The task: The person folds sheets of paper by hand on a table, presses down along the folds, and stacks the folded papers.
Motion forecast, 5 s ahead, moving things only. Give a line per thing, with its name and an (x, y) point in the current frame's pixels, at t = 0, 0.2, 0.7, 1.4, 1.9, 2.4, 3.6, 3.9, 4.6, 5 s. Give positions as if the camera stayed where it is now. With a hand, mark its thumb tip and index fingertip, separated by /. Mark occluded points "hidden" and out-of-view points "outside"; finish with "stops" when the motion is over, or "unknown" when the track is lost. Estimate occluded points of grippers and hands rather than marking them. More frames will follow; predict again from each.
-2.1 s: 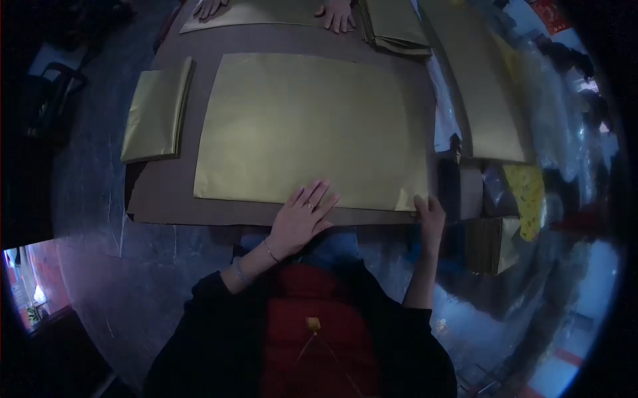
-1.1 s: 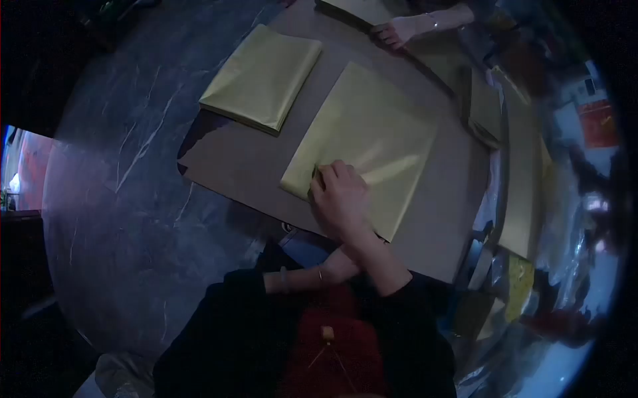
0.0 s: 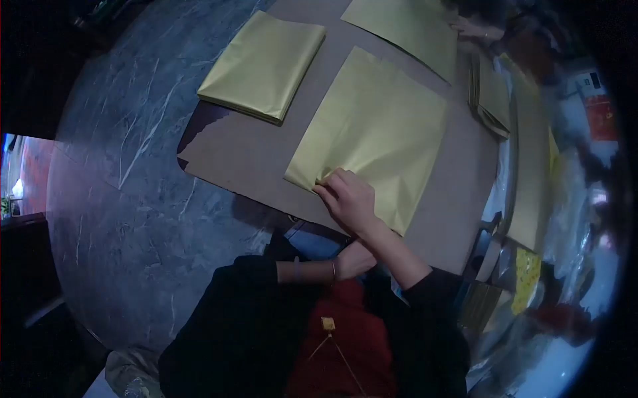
gold paper sheet: (372, 136) (372, 136) (369, 135) (359, 139) (357, 139) (356, 136) (365, 134) stops
left hand: (379, 255)/(395, 238) (376, 263)/(386, 249) (378, 255)/(394, 240) (360, 265)/(375, 253) (297, 207)/(290, 185) (297, 205)/(288, 187) (294, 207)/(293, 179) stops
right hand: (318, 188)/(327, 186) (313, 190)/(323, 187) (302, 182)/(308, 177) (292, 181)/(298, 178) (298, 187)/(292, 177) (299, 192)/(289, 176) (311, 189)/(299, 178) (364, 180)/(362, 158) (411, 165)/(420, 148) (409, 165)/(419, 148)

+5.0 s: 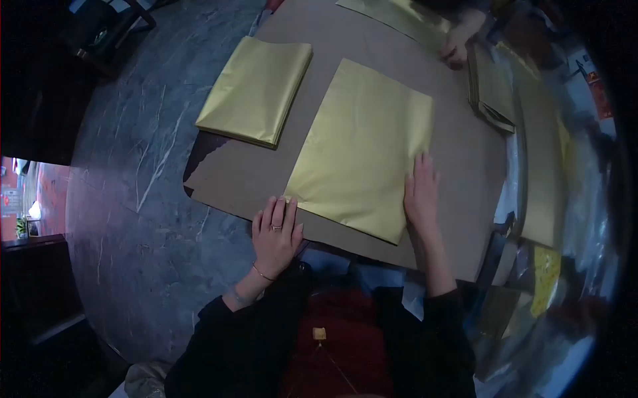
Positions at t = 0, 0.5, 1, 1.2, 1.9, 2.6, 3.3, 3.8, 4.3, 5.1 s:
gold paper sheet: (364, 147) (368, 149) (371, 146) (370, 141) (370, 141) (367, 142) (374, 143) (367, 150) (368, 154) (369, 160)
left hand: (297, 223)/(294, 200) (305, 204)/(299, 198) (313, 194)/(326, 179) (312, 190)/(321, 181) (328, 183)/(338, 173) (343, 180)/(350, 172) (338, 182)/(358, 172) (346, 179)/(350, 174) (329, 181)/(361, 167) (324, 190)/(357, 166)
right hand: (410, 175)/(419, 156) (407, 176)/(417, 156) (387, 172)/(393, 146) (340, 184)/(329, 156) (354, 124)/(344, 103) (373, 85)/(372, 66) (396, 133)/(393, 109) (413, 99)/(419, 81) (393, 169)/(403, 145) (411, 228)/(417, 205)

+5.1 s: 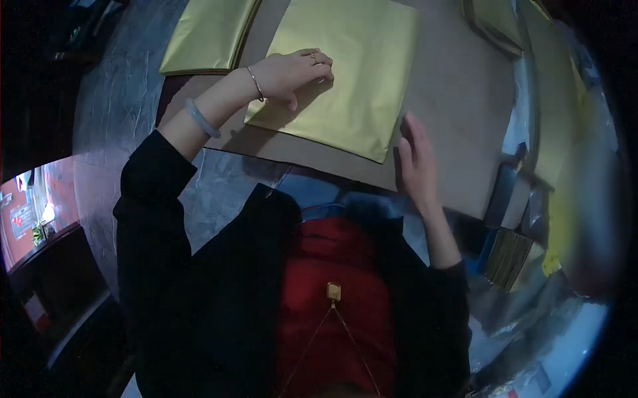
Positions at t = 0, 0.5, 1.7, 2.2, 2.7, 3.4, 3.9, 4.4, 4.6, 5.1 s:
gold paper sheet: (337, 70) (333, 64) (331, 60) (326, 63) (342, 59) (339, 55) (337, 57) (330, 55) (332, 57) (341, 58)
left hand: (290, 106)/(324, 77) (290, 105)/(326, 79) (369, 154)/(375, 117) (309, 124)/(294, 90) (300, 125)/(296, 94) (342, 149)/(324, 105) (343, 151)/(323, 102) (341, 151)/(323, 105) (342, 151)/(323, 105) (255, 106)/(238, 89)
right hand: (395, 144)/(402, 117) (346, 152)/(352, 116) (360, 175)/(352, 152) (358, 175)/(344, 146) (349, 173)/(342, 146) (345, 153)/(332, 116) (400, 14)/outside (314, 28)/(300, 14) outside (429, 145)/(428, 134)

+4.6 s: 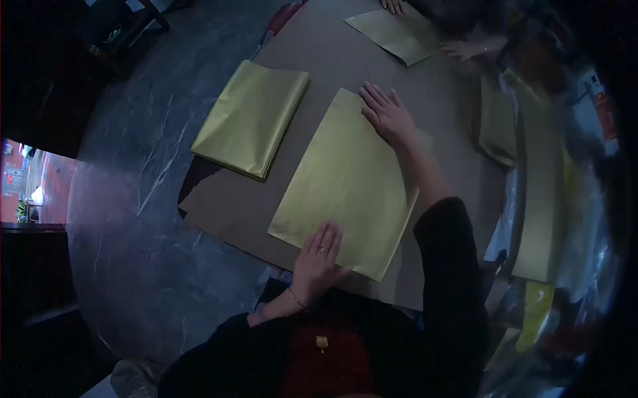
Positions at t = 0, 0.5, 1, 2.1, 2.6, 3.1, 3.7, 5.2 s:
gold paper sheet: (353, 181) (361, 187) (358, 185) (390, 241) (391, 253) (390, 251) (396, 240) (409, 218)
left hand: (347, 267)/(339, 228) (281, 220)/(268, 201) (281, 218)/(266, 211) (379, 290)/(395, 266) (349, 278)/(370, 252) (348, 276)/(368, 251) (351, 265)/(370, 242) (365, 226)/(365, 205)
right hand: (365, 110)/(363, 88) (420, 265)/(421, 255) (380, 265)/(384, 271) (415, 314)/(424, 298) (438, 309)/(442, 299) (416, 305)/(416, 279) (428, 282)/(423, 261) (442, 251)/(446, 235)

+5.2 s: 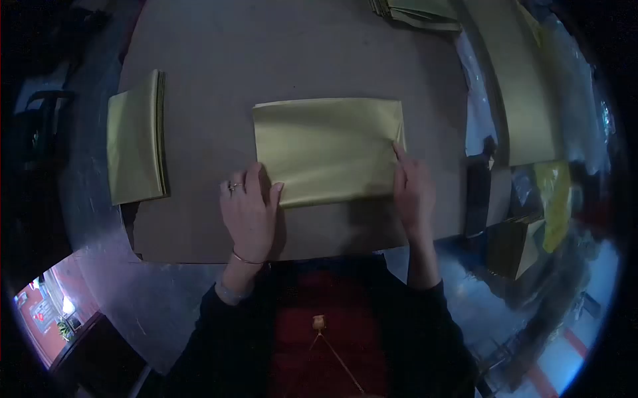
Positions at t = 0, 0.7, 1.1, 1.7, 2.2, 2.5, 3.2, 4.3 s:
left hand: (276, 186)/(260, 165) (337, 155)/(333, 114) (333, 154)/(328, 114) (335, 155)/(323, 112) (314, 146)/(285, 103) (315, 145)/(284, 103) (314, 145)/(283, 105) (327, 135)/(324, 100)
right hand: (399, 168)/(396, 147) (401, 141)/(407, 136) (400, 128)/(409, 131) (389, 121)/(390, 100) (388, 126)/(394, 100) (389, 126)/(396, 101) (321, 130)/(324, 99) (325, 128)/(327, 99)

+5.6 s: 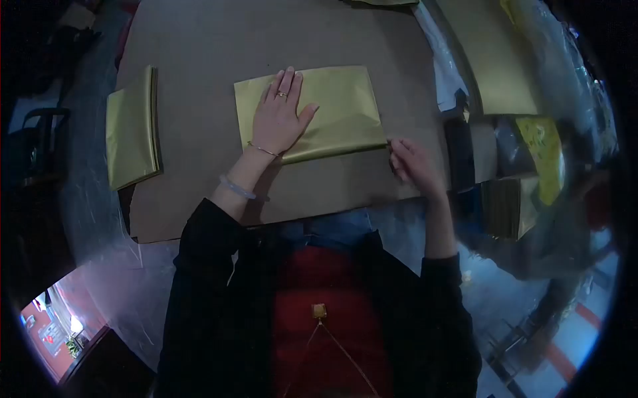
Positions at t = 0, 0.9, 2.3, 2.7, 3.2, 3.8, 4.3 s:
left hand: (315, 106)/(299, 74) (315, 105)/(297, 73) (314, 105)/(294, 73) (312, 106)/(296, 75) (322, 117)/(312, 91) (352, 127)/(336, 100) (342, 128)/(326, 101)
right hand: (396, 141)/(384, 143) (384, 137)/(388, 154) (343, 97)/(347, 73) (352, 96)/(357, 72) stops

